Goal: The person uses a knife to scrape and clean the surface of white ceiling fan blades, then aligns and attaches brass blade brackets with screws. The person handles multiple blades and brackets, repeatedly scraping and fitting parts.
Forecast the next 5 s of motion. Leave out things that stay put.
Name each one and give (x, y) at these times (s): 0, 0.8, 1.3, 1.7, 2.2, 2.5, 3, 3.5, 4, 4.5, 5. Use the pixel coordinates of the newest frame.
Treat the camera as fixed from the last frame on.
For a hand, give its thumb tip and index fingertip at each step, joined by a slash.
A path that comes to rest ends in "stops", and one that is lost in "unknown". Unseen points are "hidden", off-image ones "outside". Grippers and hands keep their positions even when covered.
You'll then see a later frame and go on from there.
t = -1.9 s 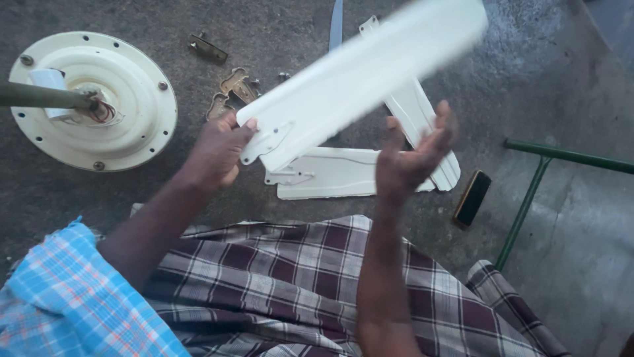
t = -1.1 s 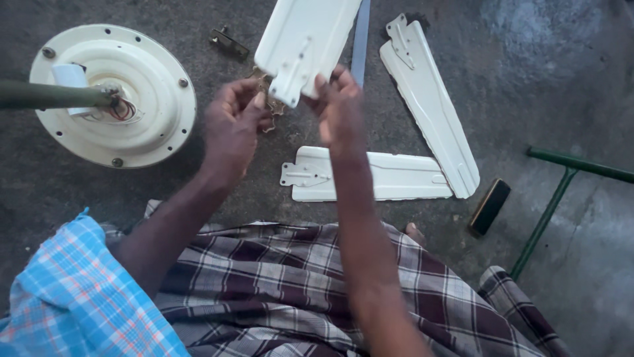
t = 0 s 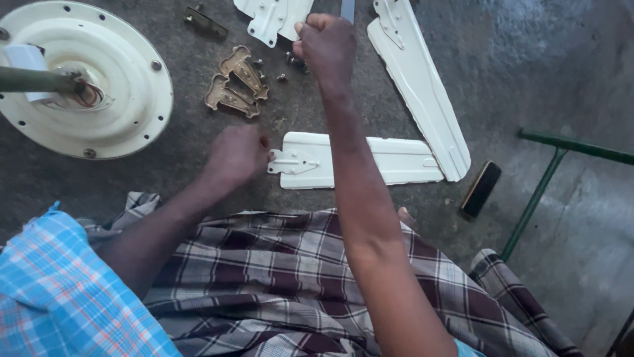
white fan blade: (369, 162) (359, 160) (357, 165) (351, 171) (336, 183) (346, 184) (339, 180) (327, 169) (315, 162) stops
left hand: (270, 156)/(265, 147) (274, 164)/(269, 144) (279, 168)/(275, 153) (274, 177)/(270, 158) (251, 177)/(246, 178) (248, 181)/(249, 180) (254, 194)/(253, 175) (237, 181)/(239, 151) (234, 163)/(233, 149) (234, 155)/(232, 146) (241, 153)/(232, 146)
right hand: (298, 23)/(297, 27) (351, 161)/(359, 132) (357, 165)/(367, 143) (346, 164)/(349, 141) (330, 167)/(338, 160) (342, 173)/(357, 162) (360, 180)/(363, 178) (324, 184)/(317, 174) (307, 189)/(306, 176) (301, 195)/(306, 177) (308, 182)/(315, 170)

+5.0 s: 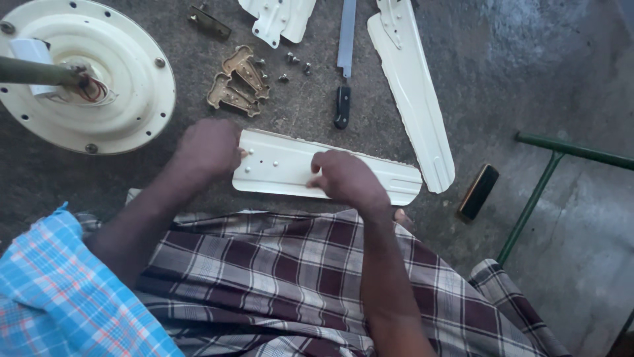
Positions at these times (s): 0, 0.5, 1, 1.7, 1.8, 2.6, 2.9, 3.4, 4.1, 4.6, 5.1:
brass blade bracket: (232, 96) (232, 96) (226, 89) (278, 85) (287, 88) (322, 116) (320, 126) (314, 127) (293, 143) (283, 147) (278, 147)
left hand: (243, 153)/(234, 146) (241, 159)/(232, 147) (240, 160)/(231, 146) (242, 159)/(234, 142) (242, 159)/(234, 141) (244, 149)/(240, 138) (252, 150)/(244, 139) (256, 145)/(251, 134) (257, 136)/(258, 131) (254, 124)/(259, 138) (254, 123)/(257, 139)
right hand: (310, 184)/(318, 172) (297, 135)/(306, 135) (235, 105)/(245, 85) (277, 100)/(270, 91) (291, 101)/(276, 93) (324, 127)/(306, 107) (330, 129)/(301, 125) (311, 140)/(294, 132) (289, 157)/(292, 132) (283, 159)/(284, 138) (278, 158)/(279, 137)

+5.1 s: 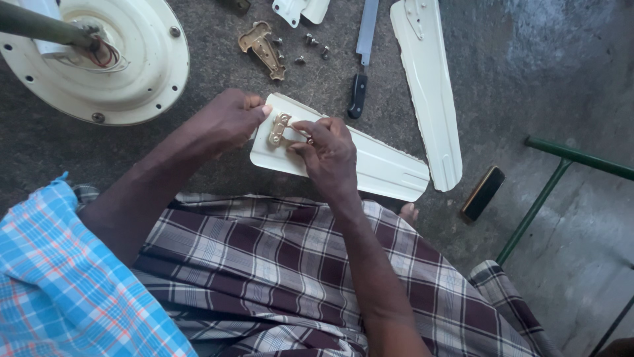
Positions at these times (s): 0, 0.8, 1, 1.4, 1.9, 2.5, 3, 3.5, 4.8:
white fan blade: (339, 151) (340, 148) (342, 148) (344, 152) (354, 158) (355, 152) (354, 145) (360, 140) (362, 138)
left hand: (269, 105)/(270, 123) (280, 122)/(273, 117) (277, 118)/(272, 115) (279, 118)/(263, 100) (286, 120)/(280, 119) (290, 152)/(299, 137) (288, 140)/(289, 133) (289, 138)/(289, 128) (290, 136)/(284, 127)
right hand: (291, 145)/(295, 123) (288, 147)/(288, 122) (274, 177)/(290, 126) (311, 152)/(302, 129) (320, 152)/(309, 130) (330, 153)/(329, 147) (320, 143)/(310, 105) (320, 150)/(319, 117) (309, 176)/(312, 103)

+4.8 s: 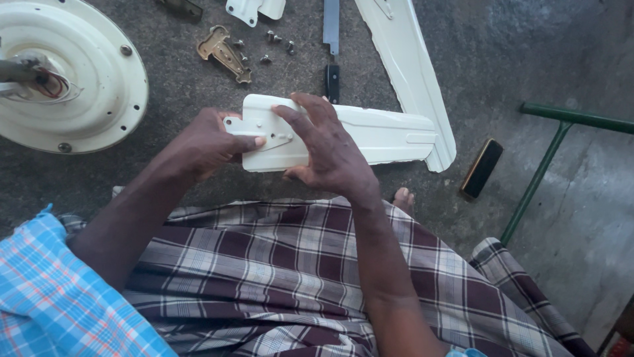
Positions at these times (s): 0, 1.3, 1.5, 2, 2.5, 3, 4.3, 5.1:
white fan blade: (337, 134) (337, 134) (338, 135) (338, 136) (336, 135) (335, 134) (337, 155) (340, 180)
left hand: (262, 142)/(259, 133) (259, 139)/(259, 129) (258, 140)/(256, 130) (257, 137)/(251, 129) (256, 137)/(253, 127) (258, 134)/(252, 125) (268, 157)/(261, 144) (282, 176)/(278, 169)
right hand: (287, 180)/(275, 106) (285, 177)/(265, 111) (284, 178)/(266, 111) (284, 177)/(267, 111) (282, 175)/(266, 110) (281, 172)/(264, 109) (314, 129)/(311, 112) (321, 141)/(318, 128)

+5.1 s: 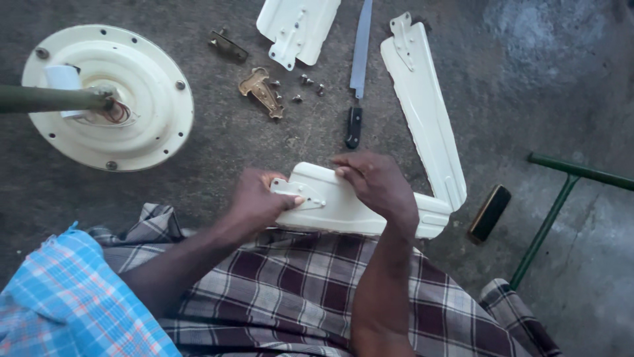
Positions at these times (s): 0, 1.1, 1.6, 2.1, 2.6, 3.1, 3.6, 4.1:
white fan blade: (355, 206) (351, 197) (345, 186) stops
small screw: (321, 89) (321, 89) (321, 91) (327, 158) (299, 173) (294, 177) stops
left hand: (301, 200)/(297, 193) (294, 197)/(290, 188) (290, 184)/(286, 173) (287, 175)/(282, 167) (286, 171)/(282, 165) (288, 171)/(283, 164) stops
right hand: (339, 169)/(336, 158) (339, 123)/(341, 123) (321, 94)/(329, 94) (329, 142)/(330, 141) (306, 175)/(301, 163) (298, 178)/(304, 164) (299, 178)/(303, 168) (305, 176)/(304, 171)

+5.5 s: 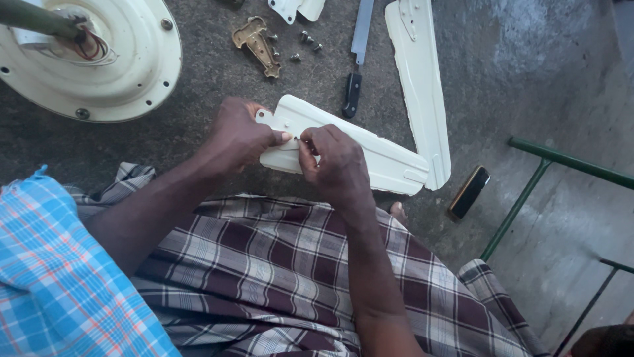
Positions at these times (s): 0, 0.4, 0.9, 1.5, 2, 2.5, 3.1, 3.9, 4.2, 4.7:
small screw: (299, 139) (298, 139) (293, 140) (294, 138) (289, 136) (290, 136) (291, 132) stops
black-handled knife: (358, 53) (358, 53) (358, 53) (358, 53) (358, 53) (358, 53) (358, 53) (358, 53) (362, 58) (460, 74)
right hand: (300, 144)/(305, 140) (299, 143)/(304, 142) (295, 147)/(298, 142) (300, 144)/(299, 137) (293, 151)/(290, 144) (292, 145)/(294, 148) (297, 146)/(290, 135) (341, 94)/(367, 84) (348, 93)/(366, 83) (487, 97)/(496, 100)

